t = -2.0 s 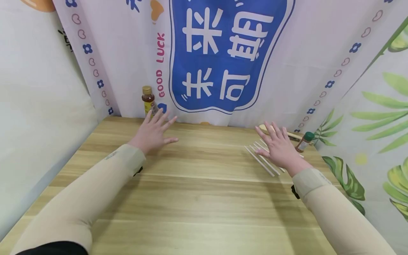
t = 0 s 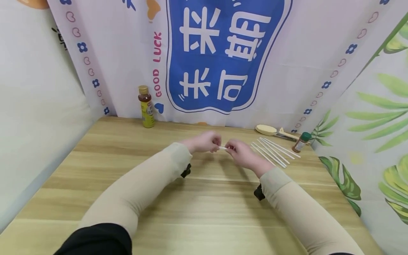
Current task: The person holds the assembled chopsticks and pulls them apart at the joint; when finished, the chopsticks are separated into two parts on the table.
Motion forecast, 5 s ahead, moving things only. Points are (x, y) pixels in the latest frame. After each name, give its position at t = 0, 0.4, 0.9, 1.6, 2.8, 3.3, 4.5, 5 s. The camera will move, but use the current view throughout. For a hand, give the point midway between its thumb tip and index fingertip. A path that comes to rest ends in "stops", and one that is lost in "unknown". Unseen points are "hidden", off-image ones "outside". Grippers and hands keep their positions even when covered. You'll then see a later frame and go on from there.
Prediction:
white chopstick half: (215, 147) (201, 148) (192, 154) (192, 157) stops
white chopstick half: (234, 150) (220, 149) (228, 155) (224, 160) stops
white chopstick half: (258, 149) (258, 149) (258, 149) (258, 149) (254, 154) (238, 146) (205, 149) (203, 150)
white chopstick half: (269, 166) (269, 166) (269, 166) (269, 166) (270, 169) (256, 159) (225, 151) (223, 151)
left hand: (213, 149) (201, 149) (193, 156) (191, 158) (191, 158) (192, 157) (207, 153) (207, 154)
right hand: (220, 150) (208, 149) (215, 157) (215, 161) (258, 161) (244, 154) (208, 152) (208, 152)

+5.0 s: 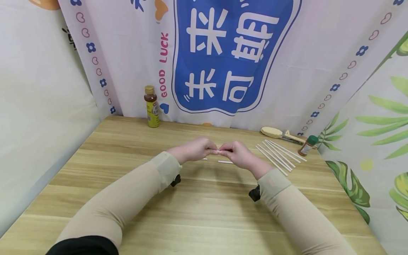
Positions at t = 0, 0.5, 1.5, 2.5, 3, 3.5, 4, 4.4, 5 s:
white chopstick half: (207, 152) (207, 152) (198, 152) stops
white chopstick half: (263, 154) (263, 154) (263, 154) (263, 154) (262, 154) (243, 140) (210, 140) (208, 146) (194, 139)
white chopstick half: (279, 169) (279, 169) (279, 169) (279, 169) (279, 169) (261, 155) (229, 144) (227, 148) (243, 142)
left hand: (212, 155) (210, 155) (195, 154) (193, 154) (193, 154) (193, 153) (212, 143) (211, 150) (194, 141)
right hand: (212, 153) (213, 154) (216, 155) (245, 146) (265, 160) (247, 148) (220, 145) (212, 151) (229, 140)

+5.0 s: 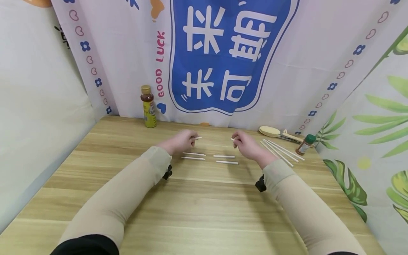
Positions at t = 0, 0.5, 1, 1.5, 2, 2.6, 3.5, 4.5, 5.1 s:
white chopstick half: (192, 139) (197, 147) (197, 149) (200, 151) stops
white chopstick half: (241, 142) (225, 147) (221, 150) stops
white chopstick half: (264, 150) (264, 150) (264, 150) (264, 150) (263, 151) (262, 151) (209, 144) (203, 151) (193, 158)
white chopstick half: (281, 164) (281, 164) (281, 164) (281, 164) (280, 165) (279, 166) (228, 147) (224, 153) (227, 160)
left hand: (192, 141) (193, 149) (190, 150) (189, 150) (189, 150) (189, 150) (204, 138) (205, 155) (191, 159)
right hand: (227, 139) (214, 147) (211, 152) (213, 151) (250, 142) (266, 158) (219, 146) (213, 154) (217, 160)

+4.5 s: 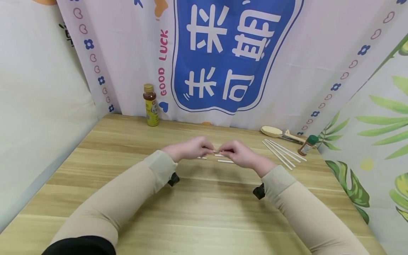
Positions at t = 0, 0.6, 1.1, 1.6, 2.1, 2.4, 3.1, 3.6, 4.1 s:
white chopstick half: (205, 150) (195, 157) (195, 161) stops
white chopstick half: (226, 152) (229, 159) (227, 166) stops
white chopstick half: (270, 148) (270, 148) (270, 148) (270, 148) (270, 148) (270, 149) (236, 136) (208, 150) (207, 153)
white chopstick half: (284, 162) (284, 162) (284, 162) (284, 162) (284, 162) (285, 163) (256, 147) (229, 153) (227, 156)
left hand: (207, 154) (192, 158) (191, 161) (191, 161) (191, 161) (191, 161) (191, 159) (206, 151) (211, 157)
right hand: (214, 153) (219, 160) (217, 166) (220, 164) (269, 152) (274, 159) (245, 145) (219, 155) (212, 157)

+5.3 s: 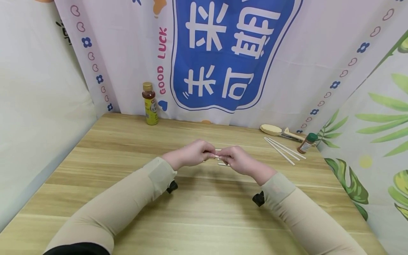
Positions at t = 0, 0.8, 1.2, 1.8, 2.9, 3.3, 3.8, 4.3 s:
white chopstick half: (206, 154) (206, 154) (205, 154) (192, 143) (195, 165) stops
white chopstick half: (226, 157) (226, 157) (226, 157) (241, 148) (228, 169) stops
left hand: (209, 158) (208, 158) (207, 158) (194, 147) (190, 164) stops
right hand: (210, 157) (211, 158) (211, 159) (225, 150) (219, 169) (221, 167) (261, 148) (276, 155)

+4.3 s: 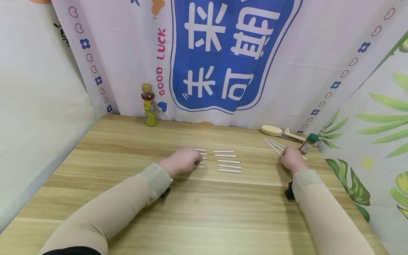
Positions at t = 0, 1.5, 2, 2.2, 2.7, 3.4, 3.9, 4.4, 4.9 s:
white chopstick half: (272, 145) (207, 157) (206, 160) (205, 162) (205, 163) (205, 162) (207, 161) (183, 149) (192, 162)
white chopstick half: (288, 159) (226, 159) (227, 162) (227, 163) (227, 164) (227, 163) (228, 163) (255, 147) (238, 168)
left hand: (190, 165) (210, 160) (211, 164) (211, 166) (209, 166) (208, 166) (208, 165) (187, 149) (193, 163)
right hand: (276, 156) (211, 160) (211, 164) (211, 165) (210, 166) (211, 165) (212, 164) (236, 147) (224, 168)

